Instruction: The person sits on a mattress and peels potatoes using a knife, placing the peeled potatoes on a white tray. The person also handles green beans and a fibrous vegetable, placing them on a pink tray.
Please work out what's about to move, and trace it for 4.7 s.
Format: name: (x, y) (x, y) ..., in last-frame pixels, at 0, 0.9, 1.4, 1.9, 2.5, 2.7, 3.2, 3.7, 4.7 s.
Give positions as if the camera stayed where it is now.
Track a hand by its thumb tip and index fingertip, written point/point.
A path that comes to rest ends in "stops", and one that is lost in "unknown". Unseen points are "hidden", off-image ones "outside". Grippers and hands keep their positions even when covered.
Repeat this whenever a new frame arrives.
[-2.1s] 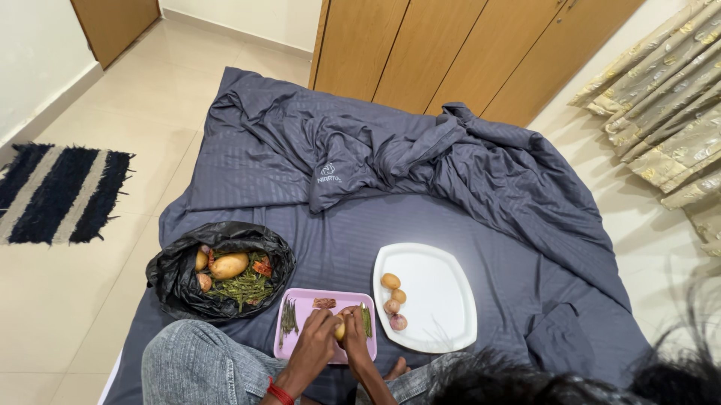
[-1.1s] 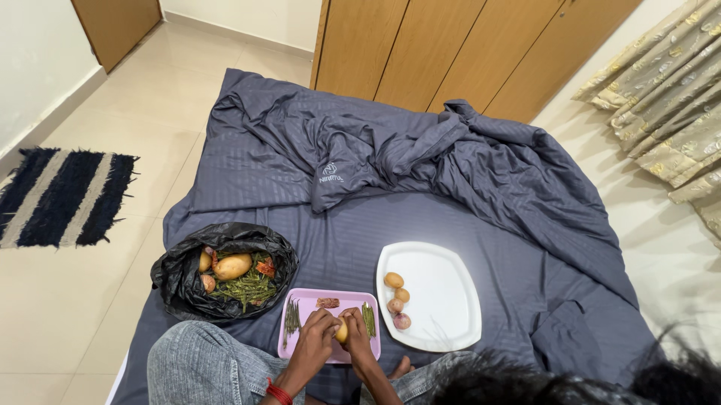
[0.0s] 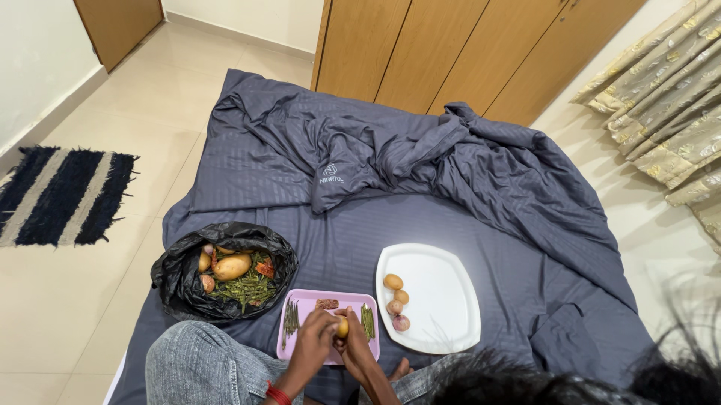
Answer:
left hand: (332, 326)/(335, 322) (330, 327)/(336, 324) (327, 320)/(330, 320) (336, 329)/(340, 326) (338, 330)/(343, 328) (339, 340)/(346, 337) (334, 325)/(339, 321) stops

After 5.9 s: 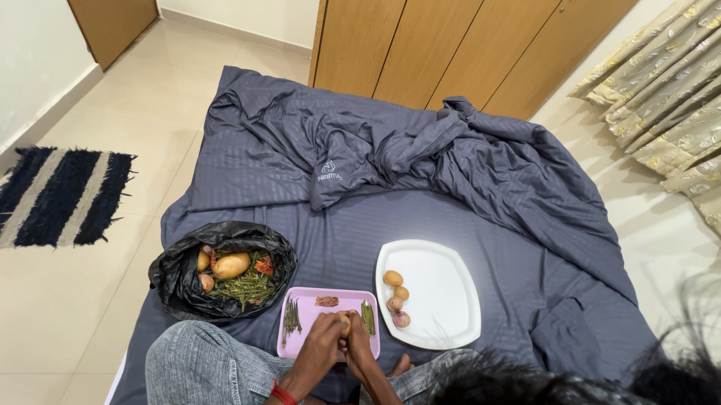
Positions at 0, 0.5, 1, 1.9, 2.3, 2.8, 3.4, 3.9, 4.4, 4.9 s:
left hand: (336, 335)/(344, 329) (335, 331)/(344, 324) (333, 328)/(341, 321) (329, 321)/(332, 319) (332, 323)/(338, 319) stops

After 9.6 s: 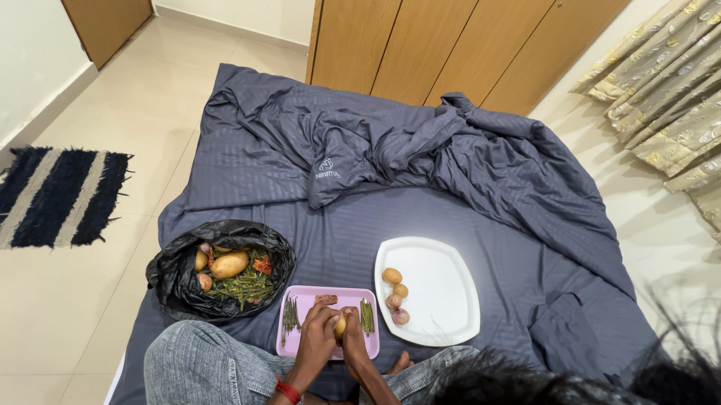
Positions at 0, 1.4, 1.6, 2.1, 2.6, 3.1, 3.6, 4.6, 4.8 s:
left hand: (332, 320)/(338, 317) (333, 318)/(339, 314) (333, 319)/(337, 313) (332, 320)/(336, 312) (329, 322)/(335, 314) (330, 320)/(334, 314) (326, 320)/(331, 316) (328, 323)/(335, 315) (334, 340)/(345, 329)

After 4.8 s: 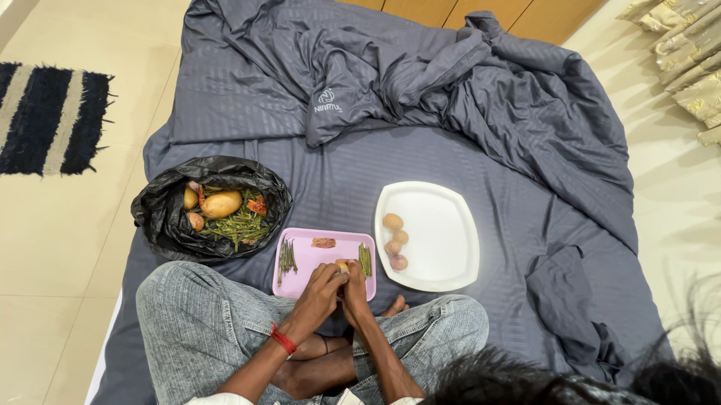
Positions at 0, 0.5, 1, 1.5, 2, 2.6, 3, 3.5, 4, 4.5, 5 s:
left hand: (333, 287)/(344, 277) (327, 263)/(332, 259) (334, 275)/(343, 268) (333, 272)/(338, 267) (333, 272)/(339, 265) (331, 278)/(341, 270) (331, 273)/(336, 270) (333, 273)/(336, 272) (333, 282)/(342, 277) (334, 275)/(339, 272) (333, 269)/(335, 269)

